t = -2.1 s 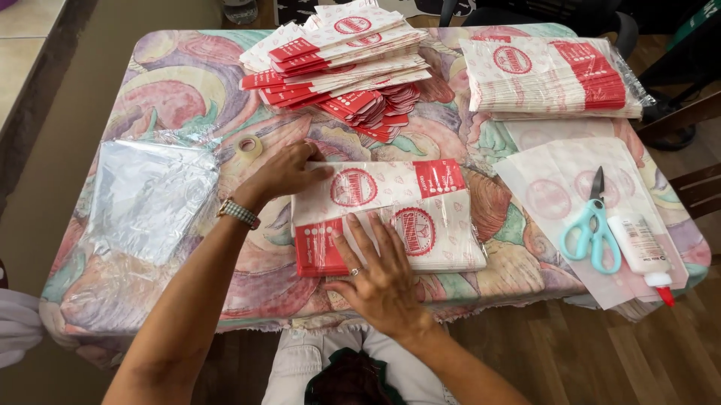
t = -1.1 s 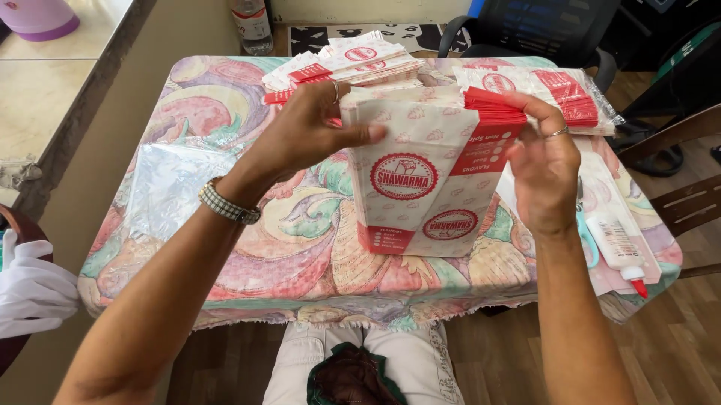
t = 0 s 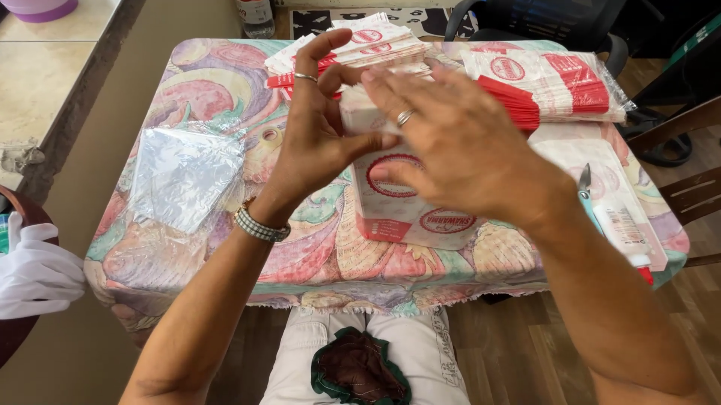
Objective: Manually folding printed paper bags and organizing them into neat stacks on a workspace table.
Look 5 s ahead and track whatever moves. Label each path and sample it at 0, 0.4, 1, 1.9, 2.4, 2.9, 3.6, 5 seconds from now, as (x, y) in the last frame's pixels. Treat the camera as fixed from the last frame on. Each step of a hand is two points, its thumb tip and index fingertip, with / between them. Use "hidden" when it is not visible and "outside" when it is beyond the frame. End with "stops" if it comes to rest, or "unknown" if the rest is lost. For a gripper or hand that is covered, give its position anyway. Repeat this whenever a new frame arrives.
plastic-wrapped pack of red and white paper bags: (419, 180) (419, 164) (417, 176) (418, 179) (416, 182) (415, 186) (419, 184) (419, 179)
left hand: (398, 137)/(347, 39) (385, 103)/outside (443, 161)/(452, 65) (431, 163)/(466, 60) (439, 166)/(441, 88) (449, 179)/(454, 78) (444, 163)/(445, 88) (369, 153)/(358, 142)
right hand: (372, 180)/(364, 77) (433, 160)/(435, 73) (464, 123)/(468, 144) (457, 148)/(470, 139) (457, 159)/(468, 138) (478, 149)/(478, 155) (510, 120)/(510, 120) (531, 146)/(495, 160)

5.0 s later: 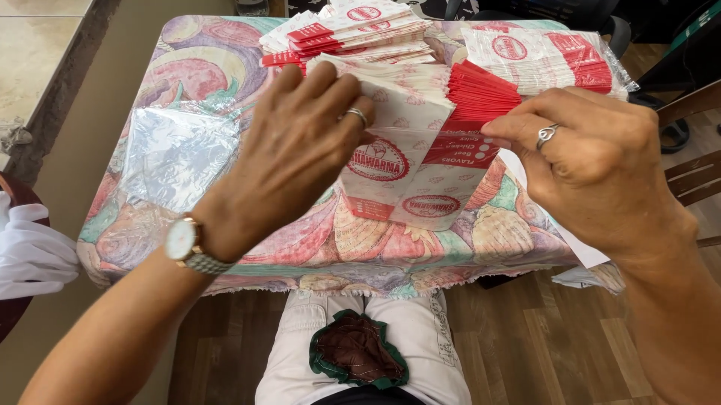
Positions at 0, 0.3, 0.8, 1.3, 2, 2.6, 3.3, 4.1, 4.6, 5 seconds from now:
plastic-wrapped pack of red and white paper bags: (415, 152) (414, 154) (411, 150) (410, 154) (413, 176) (423, 159) (428, 162) (422, 174) (435, 185) (439, 192)
left hand: (363, 125)/(353, 114) (341, 125)/(330, 124) (356, 141)/(338, 123) (338, 100)/(305, 126) (386, 136)/(381, 74) (444, 154)/(464, 79) (460, 153)/(481, 80) (442, 167)/(483, 83) (434, 161)/(464, 131) (437, 152)/(460, 134)
right hand: (530, 117)/(493, 131) (543, 121)/(488, 132) (512, 135)/(497, 138) (501, 137)/(509, 129) (494, 152)/(509, 146) (517, 117)/(541, 105) (476, 150)/(497, 85) (527, 121)/(507, 93) (483, 151)/(478, 157) (476, 154)/(461, 164)

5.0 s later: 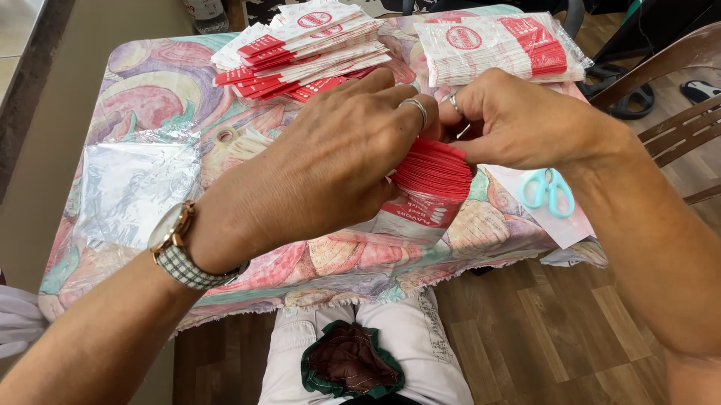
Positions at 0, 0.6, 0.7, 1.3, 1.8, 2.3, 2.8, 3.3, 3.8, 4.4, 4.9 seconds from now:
plastic-wrapped pack of red and white paper bags: (397, 202) (381, 198) (383, 198) (381, 200) (385, 204) (380, 207) (380, 189) (377, 177) (378, 173) (371, 167) (389, 172)
left hand: (386, 163)/(405, 144) (389, 180)/(402, 131) (386, 172)/(401, 132) (390, 179)/(405, 133) (389, 180)/(410, 143) (390, 186)/(397, 144) (408, 202)/(373, 147) (416, 176)/(403, 38) (368, 122)/(378, 87) (332, 116)/(368, 92) (369, 156)/(403, 64)
right hand: (431, 158)/(417, 169) (436, 139)/(436, 139) (431, 139)/(426, 139) (454, 130)/(423, 142) (444, 148)/(449, 169) (444, 125)/(440, 131) (431, 101)/(436, 102) (426, 154)/(417, 87) (427, 152)/(418, 80) (425, 152)/(419, 85) (424, 159)/(419, 85)

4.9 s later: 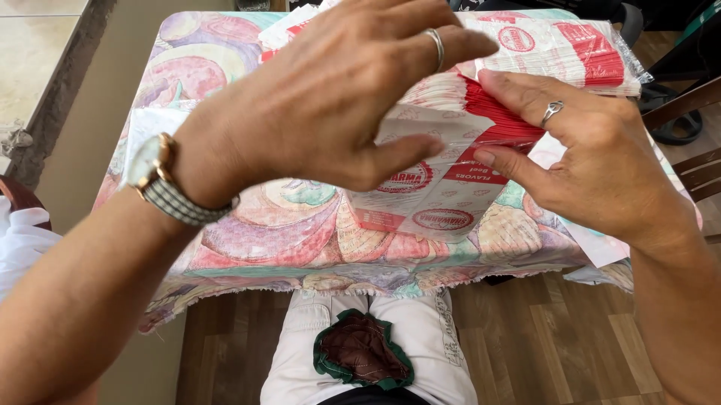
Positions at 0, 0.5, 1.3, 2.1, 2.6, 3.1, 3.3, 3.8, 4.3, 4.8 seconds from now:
plastic-wrapped pack of red and white paper bags: (439, 163) (435, 165) (407, 165) (407, 158) (414, 160) (429, 143) (437, 168) (410, 206) (412, 223) (412, 223)
plastic-wrapped pack of red and white paper bags: (550, 52) (550, 52) (550, 52) (550, 52) (550, 52) (550, 52) (550, 52) (550, 52) (550, 52) (535, 66)
left hand: (432, 142)/(487, 49) (446, 178)/(470, 1) (354, 150)/(357, 97) (394, 191)/(310, 32) (387, 157)/(361, 99) (439, 83)/(428, 43) (499, 78)/(504, 9) (459, 211)/(464, 179) (462, 123)/(454, 101) (491, 65)/(466, 70)
right hand: (478, 154)/(485, 76) (475, 179)/(496, 57) (398, 140)/(433, 67) (413, 166)/(397, 64) (419, 166)/(399, 66) (484, 82)/(512, 71) (516, 94)/(535, 122) (469, 181)/(468, 146) (505, 147)/(517, 118) (616, 68)/(624, 78)

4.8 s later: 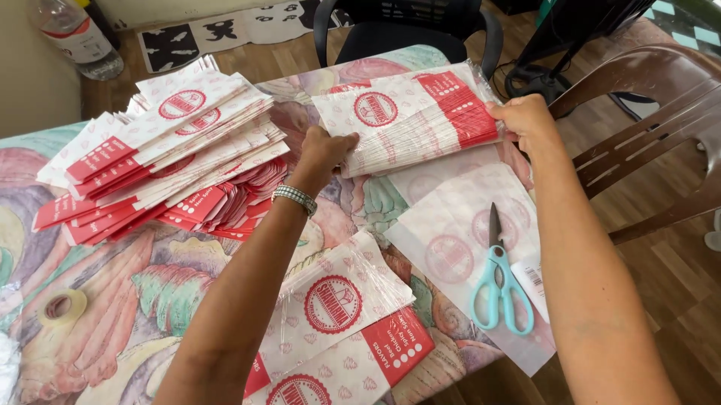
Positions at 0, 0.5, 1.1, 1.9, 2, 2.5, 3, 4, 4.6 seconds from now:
plastic-wrapped pack of red and white paper bags: (408, 118) (386, 165) (236, 220) (218, 359) (264, 319) (281, 330) (244, 310) (180, 390) outside
left hand: (359, 135)/(336, 138) (334, 182)/(319, 163) (171, 351)/(155, 299) (131, 328)/(148, 322) (168, 294)/(185, 292) (171, 313)/(193, 293) (197, 332)/(208, 291) outside/(166, 400) outside
right hand: (487, 105)/(498, 113) (448, 139)/(470, 151) (347, 201)/(430, 89) (308, 340)/(389, 209) outside/(356, 231) (302, 318)/(331, 250) (306, 274)/(300, 266) outside/(277, 356) outside

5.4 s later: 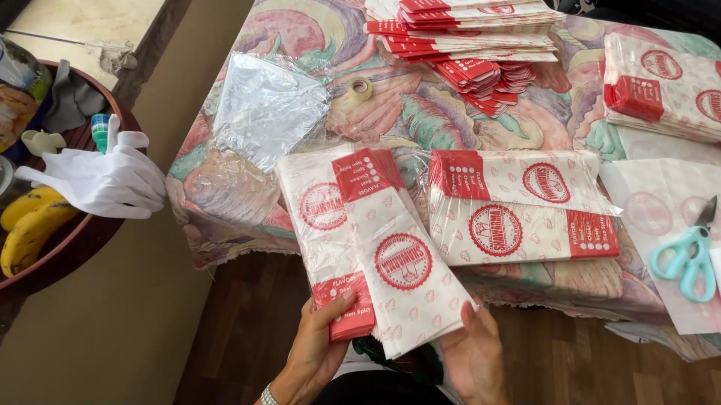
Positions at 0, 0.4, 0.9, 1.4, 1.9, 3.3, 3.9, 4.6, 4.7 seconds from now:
plastic-wrapped pack of red and white paper bags: (366, 245) (359, 261) (362, 258) (369, 255) (454, 207) (589, 121) (543, 95) (492, 67) (483, 73)
left hand: (354, 294)/(354, 280) (360, 349)/(386, 317) (325, 228)/(371, 160) (326, 227)/(352, 176) (336, 245)/(374, 190) (474, 188)/(511, 152) (497, 151)/(464, 92) (477, 107)/(442, 75) (491, 103)/(442, 76)
right hand: (467, 304)/(448, 281) (432, 300)/(435, 283) (429, 294)/(434, 276) (413, 318)/(429, 281) (545, 197)/(537, 165) (641, 131)/(688, 70) (624, 134)/(622, 51) (574, 173)/(629, 119) (579, 174)/(631, 120)

